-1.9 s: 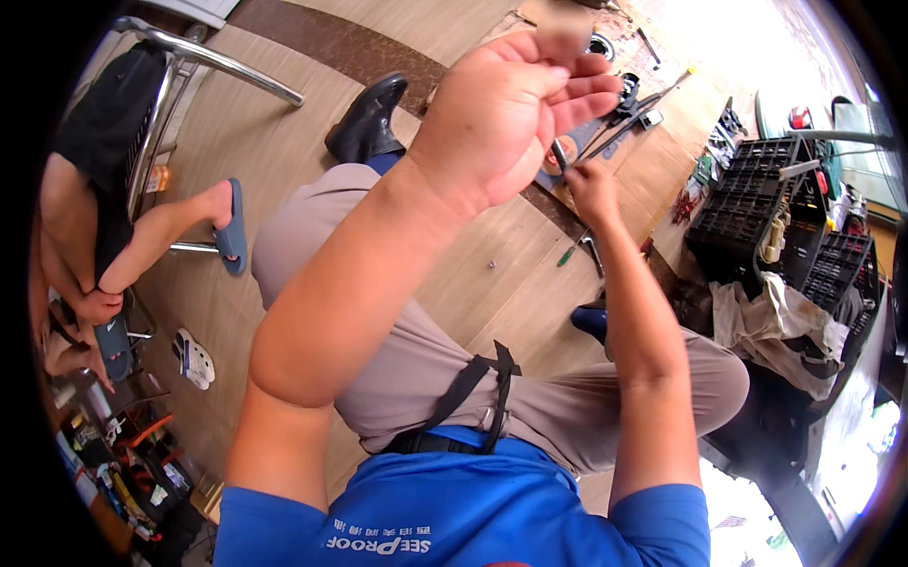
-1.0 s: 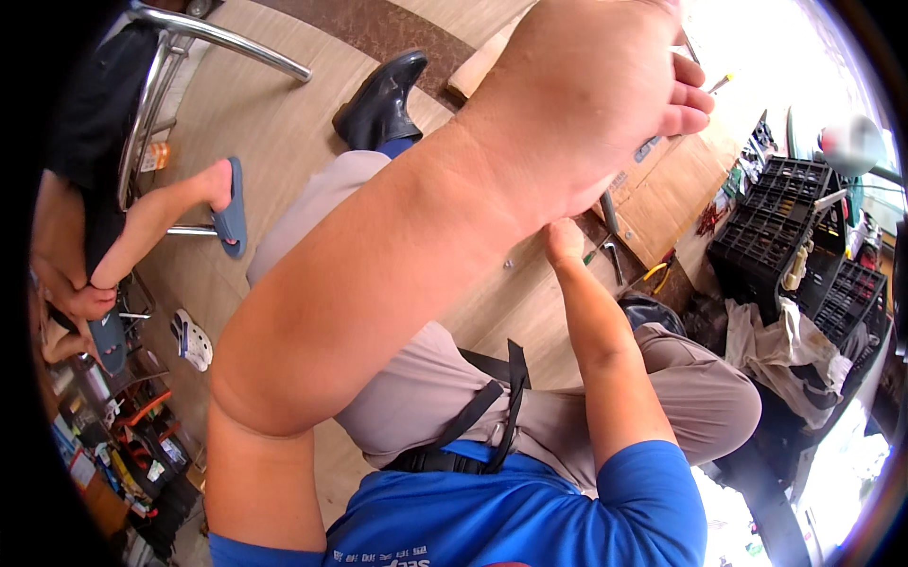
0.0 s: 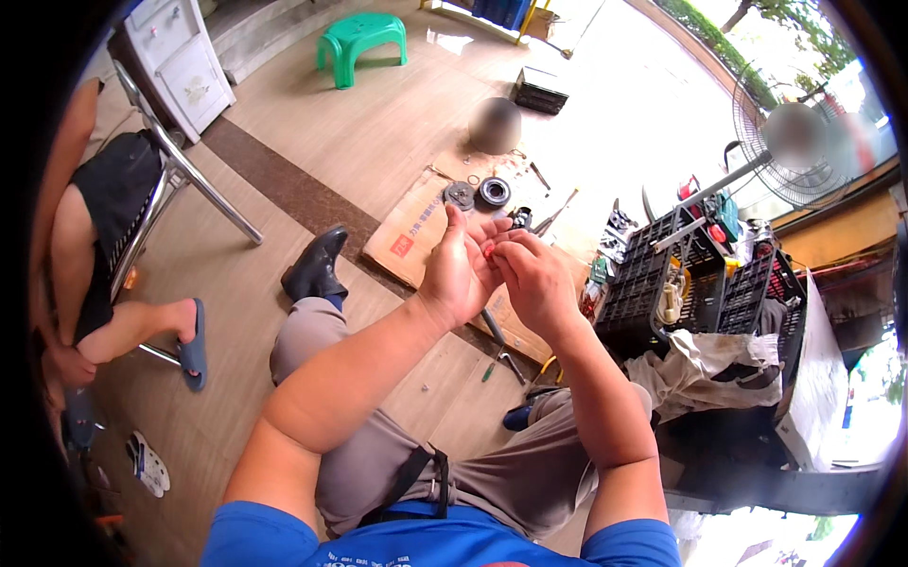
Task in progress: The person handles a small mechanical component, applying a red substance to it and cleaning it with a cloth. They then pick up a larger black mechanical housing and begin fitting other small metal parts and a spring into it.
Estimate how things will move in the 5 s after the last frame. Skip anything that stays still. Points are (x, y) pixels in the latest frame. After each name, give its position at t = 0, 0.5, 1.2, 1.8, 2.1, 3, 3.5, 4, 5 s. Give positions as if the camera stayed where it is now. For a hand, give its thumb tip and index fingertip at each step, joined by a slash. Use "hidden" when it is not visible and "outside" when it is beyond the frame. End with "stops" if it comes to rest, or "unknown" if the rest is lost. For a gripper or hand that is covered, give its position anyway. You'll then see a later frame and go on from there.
small red wire piece: (488, 251) hidden hidden hidden hidden (586, 350) (587, 324) (581, 306) hidden
left hand: (441, 205)/(507, 218) (452, 210)/(498, 215) (455, 246)/(485, 251) (474, 268)/(490, 287) (493, 283)/(488, 310) (471, 252)/(453, 237) (465, 263)/(452, 242) (464, 286)/(463, 260) (481, 358)/(479, 328)
right hand: (496, 261)/(496, 253) (484, 269)/(480, 255) (475, 279)/(482, 267) (475, 308)/(484, 291) (487, 300)/(490, 301) (583, 352)/(588, 355) (584, 319)/(583, 324) (584, 302)/(589, 309) (500, 232)/(534, 221)

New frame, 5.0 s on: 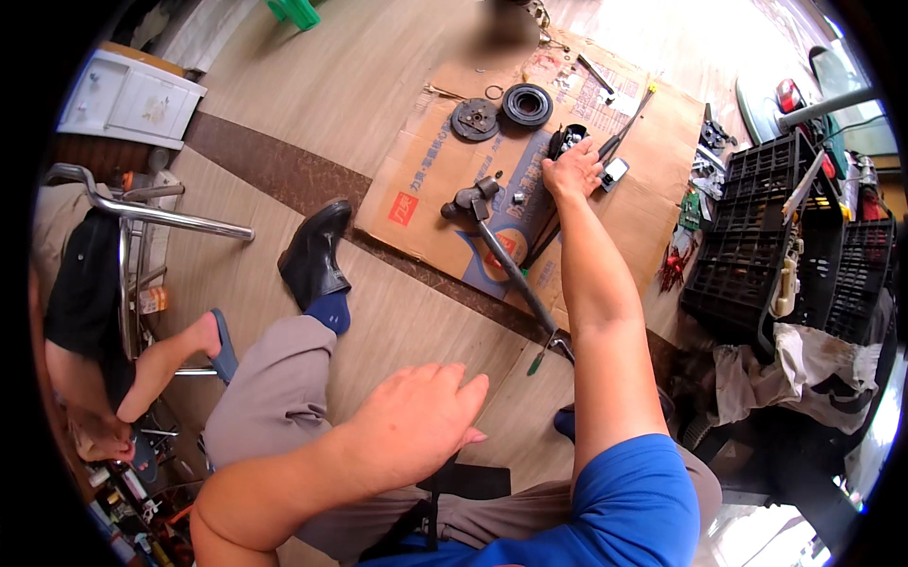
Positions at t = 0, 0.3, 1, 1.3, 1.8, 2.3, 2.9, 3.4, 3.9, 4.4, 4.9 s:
black mechanical housing: (566, 142) (561, 157) (382, 305) (415, 332) (438, 344) (443, 388) (428, 372) (530, 343) (511, 235) (540, 285) (477, 282)
white plastic cam piece: hidden hidden (388, 264) (393, 285) (434, 292) (477, 334) hidden hidden hidden hidden hidden
left hand: (474, 440)/(476, 389) (474, 415)/(477, 360) (339, 251)/(405, 233) (334, 265)/(419, 261) (361, 277)/(433, 259) (390, 311)/(475, 289) (440, 367)/(455, 317) (521, 345)/(524, 286) (526, 270)/(484, 180) (532, 304)/(533, 222) (498, 312)/(460, 212)
right hand: (547, 162)/(595, 141) (538, 176)/(591, 160) (386, 337)/(429, 255) (435, 412)/(478, 337) (482, 428)/(454, 403) (485, 434)/(480, 418) (478, 402)/(477, 376) (521, 274)/(482, 265) (508, 260)/(487, 251) (512, 276)/(498, 259) (492, 293)/(474, 283)

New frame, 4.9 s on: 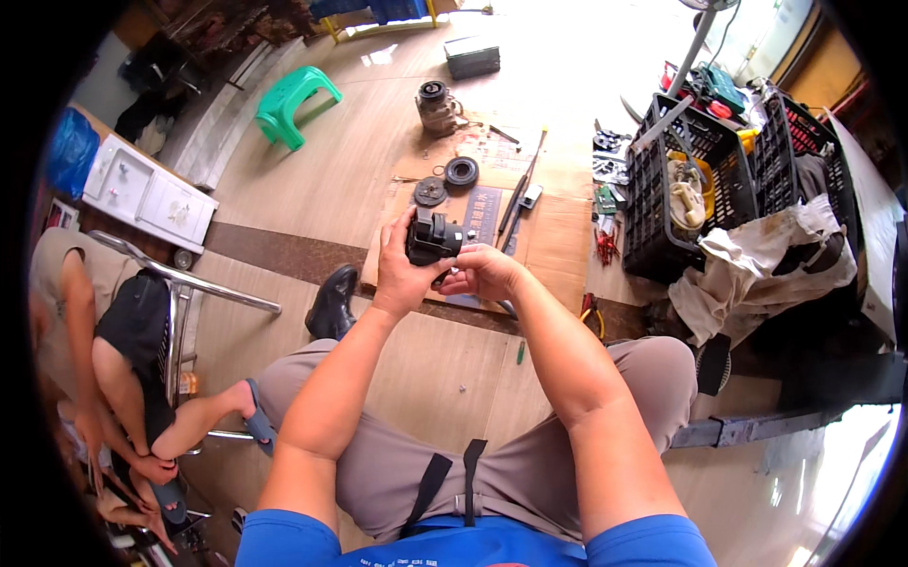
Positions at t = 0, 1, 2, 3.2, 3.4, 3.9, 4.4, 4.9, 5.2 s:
black mechanical housing: (433, 240) (442, 254) (388, 246) (392, 254) stops
left hand: (452, 260)/(416, 207) (448, 282)/(427, 222) (368, 224)/(393, 219) (379, 231)/(398, 223) stops
right hand: (451, 261)/(440, 261) (435, 257)/(426, 258) (425, 254)/(416, 255) (401, 262)/(414, 257) (409, 262)/(419, 253) (407, 257)/(415, 248) (406, 264)/(418, 258) (405, 253)/(418, 247) (406, 267)/(418, 260)

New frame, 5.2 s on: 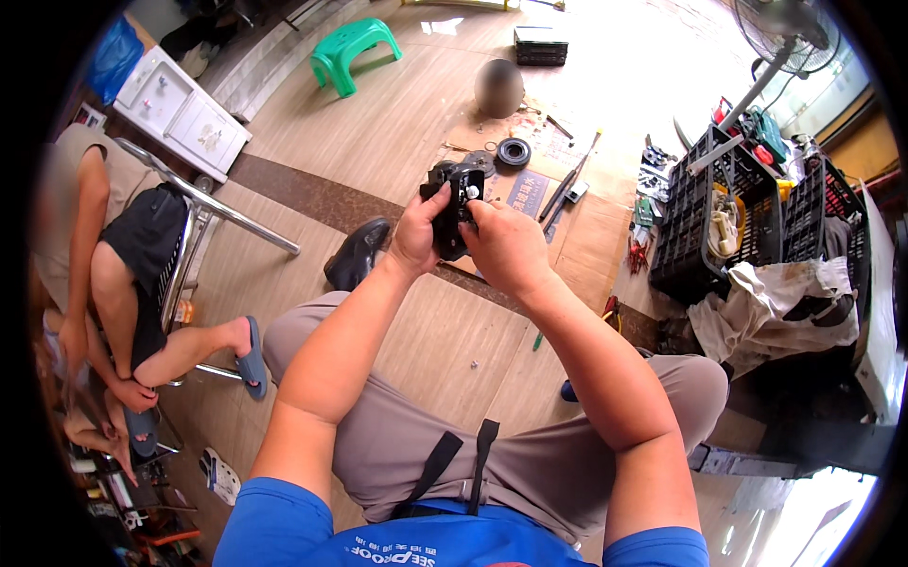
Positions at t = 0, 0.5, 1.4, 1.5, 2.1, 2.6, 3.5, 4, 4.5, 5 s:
black mechanical housing: (454, 211) (457, 213) (451, 207) (454, 207) (506, 213) (501, 225) (478, 232) (471, 234) stops
small silver metal gear: hidden hidden (510, 216) (518, 213) hidden hidden (573, 271) stops
white plastic cam piece: (472, 191) (470, 189) (464, 184) (466, 184) hidden hidden (500, 213) (487, 221) stops
left hand: (444, 182)/(465, 180) (453, 188)/(470, 185) (445, 178)/(463, 176) (446, 178)/(464, 177) (513, 234)/(508, 188) (517, 211)/(500, 201) (470, 204)/(487, 211) (472, 207)/(483, 212) (461, 209)/(480, 218) (464, 207)/(481, 215)
right hand: (465, 226)/(477, 222) (469, 226)/(479, 221) (510, 197)/(502, 200) (515, 197)/(506, 198) (516, 208)/(496, 198) (534, 245)/(529, 245) (507, 221)/(503, 210) (491, 228)/(491, 218) (496, 224)/(490, 217) (488, 224)/(490, 214)

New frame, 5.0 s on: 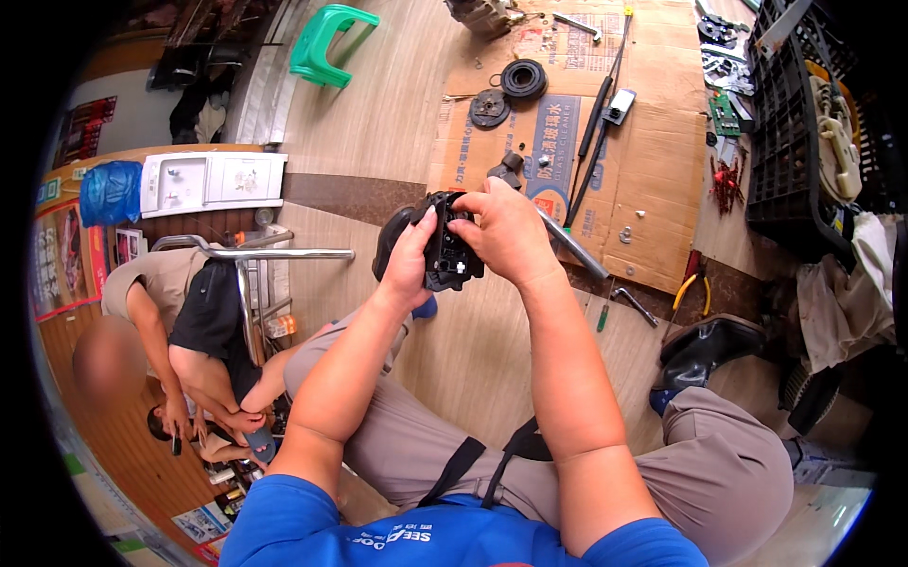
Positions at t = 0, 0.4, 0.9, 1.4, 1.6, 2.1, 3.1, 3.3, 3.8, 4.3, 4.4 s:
black mechanical housing: (450, 242) (449, 246) (452, 244) (449, 242) (449, 247) (444, 245) (436, 235) (432, 233) (451, 237) stops
white plastic cam piece: (458, 220) (460, 221) (463, 222) (460, 219) (459, 222) hidden hidden (454, 212) (535, 211) (592, 213) (592, 213)
left hand: (430, 209)/(461, 206) (426, 209)/(460, 209) (431, 209)/(461, 209) (429, 210)/(457, 208) (429, 211)/(459, 213) (431, 210)/(450, 214) (430, 204)/(431, 208) (423, 200)/(438, 206) (423, 205)/(467, 214) (434, 204)/(458, 208) (434, 206)/(453, 208)
right hand: (459, 224)/(463, 207) (457, 217)/(459, 210) (473, 230)/(468, 216) (473, 227)/(465, 210) (471, 232)/(464, 215) (460, 234)/(468, 223) (457, 226)/(460, 218) (468, 212)/(465, 203) (549, 201)/(548, 193) (471, 223)/(471, 205) (469, 232)/(469, 209)

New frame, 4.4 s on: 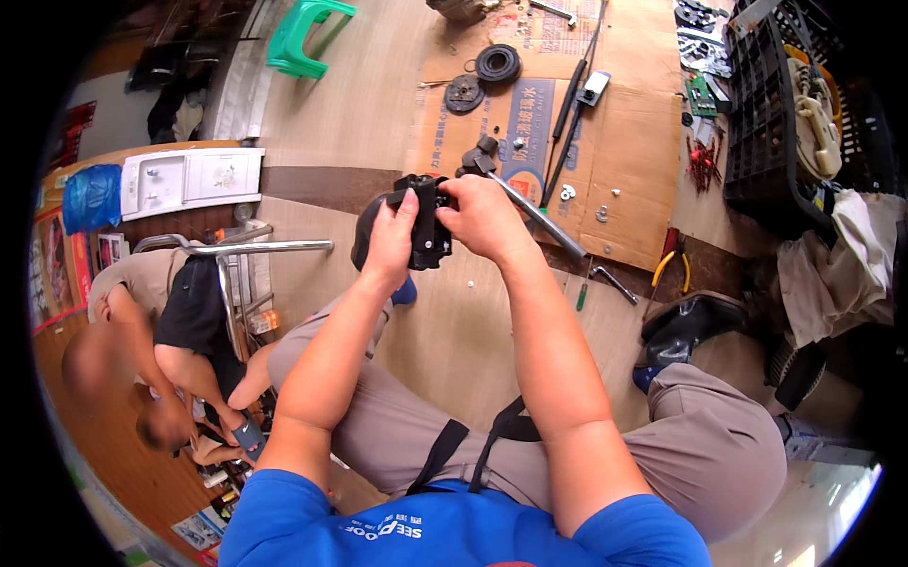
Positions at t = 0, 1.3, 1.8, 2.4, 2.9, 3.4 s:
left hand: (408, 190)/(427, 191) (406, 191)/(438, 198) (407, 193)/(430, 194) (409, 188)/(437, 195) (394, 181)/(433, 182) (374, 188)/(419, 187)
right hand: (444, 214)/(442, 192) (528, 182)/(540, 168) (445, 209)/(451, 197) (446, 200)/(456, 194) (448, 188)/(459, 185) (578, 199)/(584, 200)

